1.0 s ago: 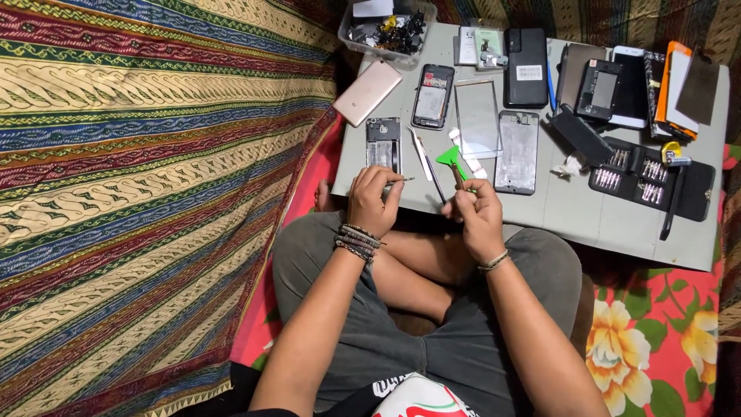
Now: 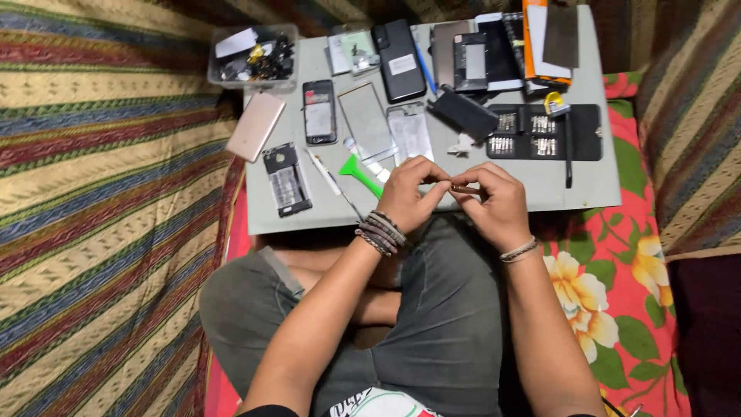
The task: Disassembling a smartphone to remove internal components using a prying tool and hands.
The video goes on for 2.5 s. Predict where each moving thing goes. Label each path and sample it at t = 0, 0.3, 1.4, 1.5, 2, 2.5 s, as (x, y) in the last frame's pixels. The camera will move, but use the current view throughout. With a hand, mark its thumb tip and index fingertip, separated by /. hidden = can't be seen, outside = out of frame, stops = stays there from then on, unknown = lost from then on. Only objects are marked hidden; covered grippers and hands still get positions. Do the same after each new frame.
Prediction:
metal precision screwdriver handle: (465, 189) (509, 185) (539, 124) (537, 124) (531, 115) (533, 137)
left hand: (448, 183)/(446, 183) (488, 167)/(488, 162) (484, 183)/(499, 153) (485, 184)/(500, 155) (484, 185)/(499, 156) (489, 179)/(490, 140)
right hand: (457, 189)/(453, 184) (501, 181)/(500, 161) (536, 133)/(535, 125) (536, 133)/(534, 127) (536, 126)/(533, 125) (536, 149)/(532, 136)

